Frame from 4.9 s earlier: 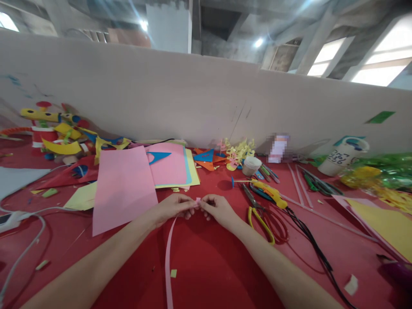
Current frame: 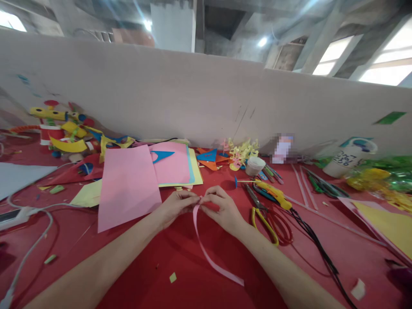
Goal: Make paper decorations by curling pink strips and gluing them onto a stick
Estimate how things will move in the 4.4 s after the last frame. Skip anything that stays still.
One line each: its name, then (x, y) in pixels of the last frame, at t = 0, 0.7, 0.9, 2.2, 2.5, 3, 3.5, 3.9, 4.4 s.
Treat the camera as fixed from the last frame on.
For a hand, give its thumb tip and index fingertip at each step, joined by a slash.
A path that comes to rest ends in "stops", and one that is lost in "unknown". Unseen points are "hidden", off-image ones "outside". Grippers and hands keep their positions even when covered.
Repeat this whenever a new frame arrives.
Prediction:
pink paper strip: (199, 239) (219, 233) (219, 231) (221, 225) (221, 225) (216, 218) (217, 213) (213, 217) (206, 217)
left hand: (201, 199)/(200, 202) (202, 203)/(203, 206) (200, 205)/(201, 208) (203, 206)/(202, 210) (202, 205)/(201, 211) (198, 200)/(198, 206) (200, 203)/(202, 206) (199, 204)/(201, 208) (201, 199)/(200, 201)
right hand: (202, 207)/(200, 204) (202, 202)/(206, 200) (203, 202)/(205, 198) (202, 203)/(201, 201) (202, 203)/(202, 201) (203, 200)/(202, 200) (204, 201)/(202, 196) (206, 203)/(201, 201) (203, 201)/(202, 203)

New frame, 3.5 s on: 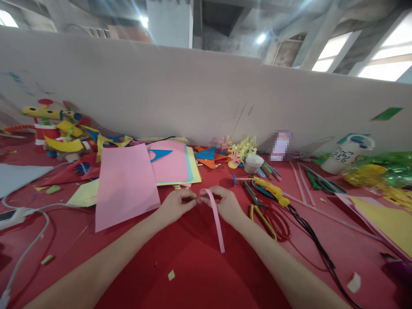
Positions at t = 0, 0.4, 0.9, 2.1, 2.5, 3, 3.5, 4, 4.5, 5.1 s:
pink paper strip: (215, 211) (211, 215) (204, 215) (199, 199) (200, 199) (200, 199) (200, 202) (196, 201) (199, 204) (198, 206)

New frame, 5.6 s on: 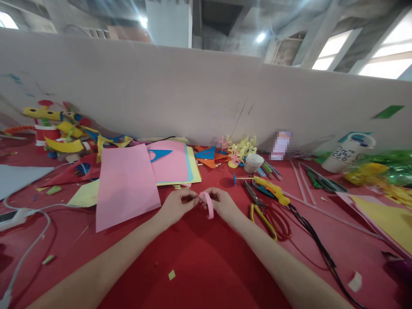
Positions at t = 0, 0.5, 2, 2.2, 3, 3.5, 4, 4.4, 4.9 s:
pink paper strip: (209, 203) (206, 200) (200, 200) (200, 203) (196, 206) (193, 223) (187, 212) (211, 214) (197, 194)

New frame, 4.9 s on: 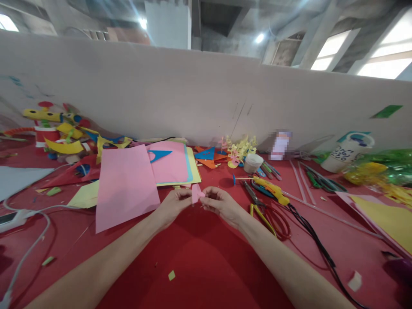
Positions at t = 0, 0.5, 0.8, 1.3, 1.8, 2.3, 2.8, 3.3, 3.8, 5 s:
pink paper strip: (196, 194) (201, 178) (201, 179) (201, 187) (198, 191) (199, 200) (195, 203) (194, 218) (197, 193) (201, 183)

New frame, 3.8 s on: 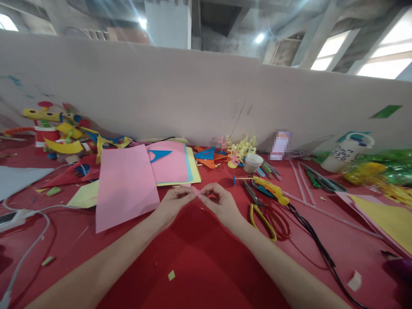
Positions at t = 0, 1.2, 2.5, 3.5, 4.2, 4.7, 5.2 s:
pink paper strip: (197, 193) (201, 183) (202, 197) (197, 199) (201, 195) (198, 189) (201, 190)

